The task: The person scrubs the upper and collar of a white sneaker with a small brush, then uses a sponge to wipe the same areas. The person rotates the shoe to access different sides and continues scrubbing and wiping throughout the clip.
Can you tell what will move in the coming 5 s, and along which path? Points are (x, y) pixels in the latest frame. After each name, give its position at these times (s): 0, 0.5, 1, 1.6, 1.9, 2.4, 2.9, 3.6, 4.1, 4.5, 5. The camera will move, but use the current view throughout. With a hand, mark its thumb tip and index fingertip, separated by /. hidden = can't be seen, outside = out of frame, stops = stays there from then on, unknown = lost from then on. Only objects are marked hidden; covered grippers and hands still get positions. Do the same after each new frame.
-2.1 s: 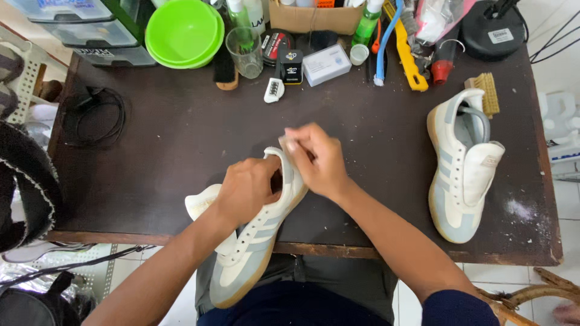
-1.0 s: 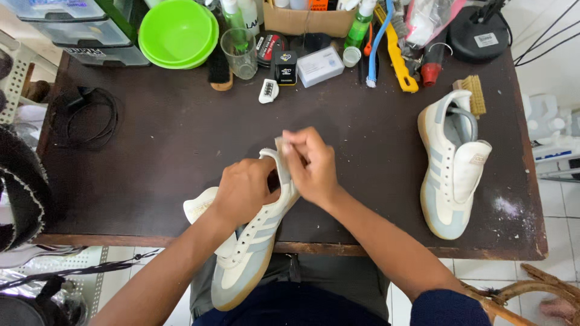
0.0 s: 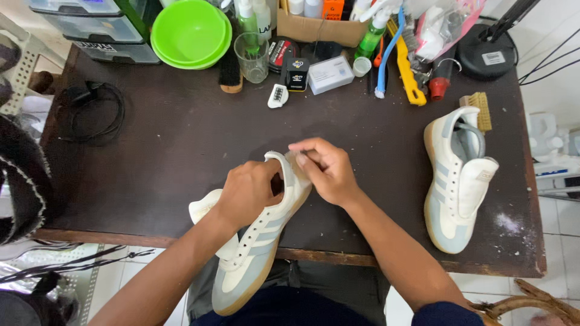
small tan sponge block: (295, 165) (309, 180) (293, 173) (298, 164) (298, 170) (300, 192) (297, 163) (292, 175) (306, 191) (304, 168) (303, 181)
right hand: (303, 158)/(293, 149) (307, 162)/(296, 159) (295, 160)/(285, 156) (301, 153)/(291, 148) (298, 157)/(288, 152) (295, 175)/(285, 177) (298, 151)/(290, 148) (296, 165)/(285, 162) (299, 177)/(291, 177) (307, 153)/(297, 150) (303, 165)/(293, 164)

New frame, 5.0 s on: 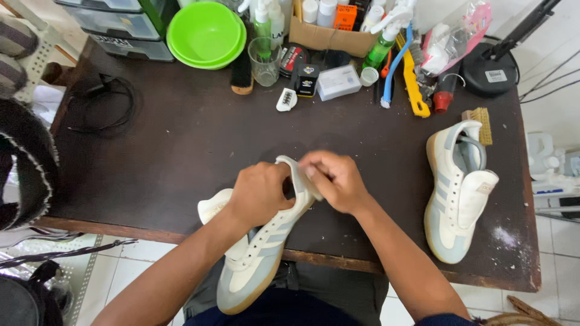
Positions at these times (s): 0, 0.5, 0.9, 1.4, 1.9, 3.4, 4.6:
small tan sponge block: (310, 185) (315, 183) (312, 174) (303, 188) (318, 199) (321, 174) (318, 175)
left hand: (300, 198)/(278, 187) (295, 198)/(283, 189) (297, 199)/(284, 189) (294, 194)/(277, 186) stops
right hand: (311, 168)/(301, 167) (313, 169)/(303, 165) (318, 159)/(308, 154) (304, 173)/(291, 173) (314, 182)/(303, 184) (321, 160)/(298, 168) (319, 165)/(296, 166)

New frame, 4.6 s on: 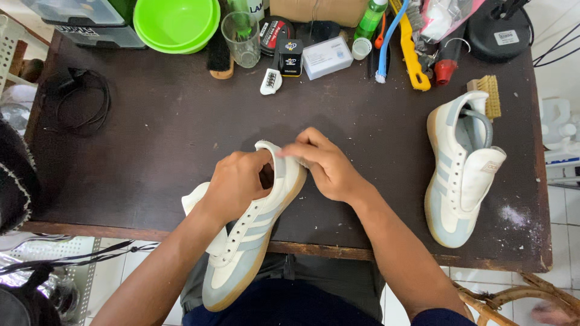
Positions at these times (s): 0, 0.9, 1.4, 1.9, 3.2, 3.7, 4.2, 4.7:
small tan sponge block: (304, 163) (309, 164) (312, 164) (307, 166) (303, 168) (305, 185) (299, 155) (301, 175)
left hand: (280, 182)/(256, 179) (280, 181)/(258, 178) (280, 173)/(270, 181) (278, 171)/(270, 180) (279, 173)/(274, 178) (279, 174)/(271, 178) (278, 176)/(269, 180) (279, 177)/(273, 177)
right hand: (306, 151)/(280, 155) (305, 153)/(282, 170) (294, 167)/(292, 153) (294, 170)/(287, 165) (292, 167)/(288, 165) (292, 186)/(286, 186) (287, 155)/(285, 155) (290, 176)/(281, 176)

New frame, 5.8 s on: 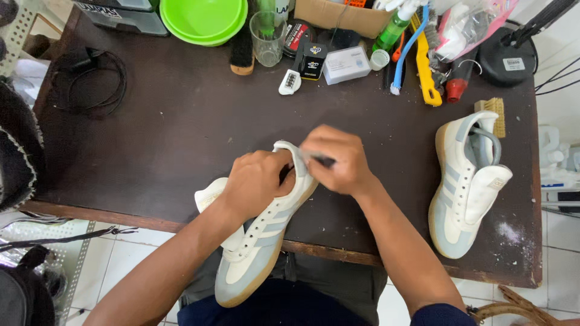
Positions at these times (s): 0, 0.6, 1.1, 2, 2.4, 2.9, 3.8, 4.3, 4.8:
white sneaker with grey stripes: (261, 225) (261, 225) (261, 225) (260, 223) (266, 224) (291, 199) (301, 165) (274, 176) (260, 146)
small tan sponge block: (316, 158) (313, 147) (313, 168) (308, 171) (337, 137) (362, 163) (297, 136) (271, 148) (295, 165)
left hand: (288, 173)/(278, 175) (292, 177)/(283, 176) (290, 179)/(281, 175) (289, 174)/(278, 169) (300, 188)/(304, 173) (279, 142)/(320, 168) (245, 108)/(323, 155) (195, 135)/(254, 188) (283, 192)/(273, 191)
right hand: (302, 155)/(298, 156) (301, 146)/(298, 148) (302, 167)/(295, 169) (295, 169)/(289, 171) (330, 134)/(328, 132) (357, 165)/(341, 144) (300, 140)/(287, 139) (277, 156)/(269, 141) (320, 159)/(303, 169)

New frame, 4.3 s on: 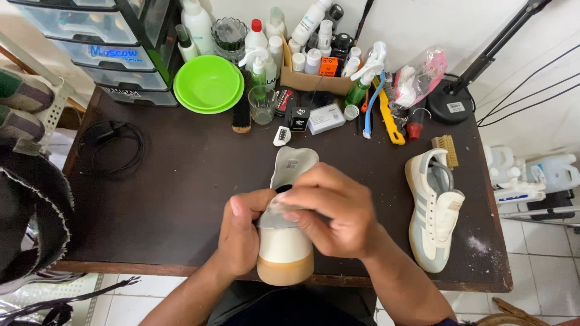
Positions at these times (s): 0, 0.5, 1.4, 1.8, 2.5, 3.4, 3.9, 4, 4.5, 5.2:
white sneaker with grey stripes: (286, 222) (274, 201) (241, 184) stops
small tan sponge block: (285, 205) (301, 214) (304, 194) (300, 205) (300, 203) (301, 182) (301, 202) (301, 208) (299, 182) (304, 179)
left hand: (236, 201)/(270, 232) (294, 233)/(285, 233) (292, 191)/(293, 191) (292, 191)/(293, 194) stops
right hand: (290, 210)/(282, 199) (318, 209)/(306, 216) (307, 185)/(307, 175) (304, 193)/(304, 187) (306, 193)/(306, 187) (309, 172)/(309, 165) (306, 192)/(305, 186) (306, 197)/(304, 192) (307, 173)/(306, 165) (315, 170)/(314, 164)

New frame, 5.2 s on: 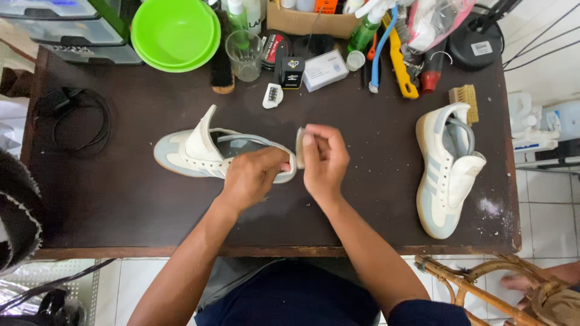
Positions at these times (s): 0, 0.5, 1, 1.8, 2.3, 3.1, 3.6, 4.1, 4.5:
white sneaker with grey stripes: (223, 157) (224, 154) (228, 153) (262, 174) (262, 176) (238, 205) (231, 212) (249, 217) (221, 177)
small tan sponge block: (300, 148) (319, 162) (332, 169) (339, 143) stops
left hand: (287, 162)/(289, 167) (293, 169)/(288, 166) (291, 183)/(285, 169) (289, 213)/(281, 209) (287, 217)/(282, 212) (205, 270)/(249, 225) (188, 277)/(238, 231) (224, 259)/(247, 272) (234, 221)/(234, 205)
right hand: (313, 137)/(312, 129) (330, 151)/(331, 142) (340, 157)/(343, 150) (306, 225)/(308, 192) (292, 261)/(311, 170) (271, 287)/(265, 223) (267, 298)/(259, 243) (276, 275)/(271, 191) (273, 225)/(248, 179)

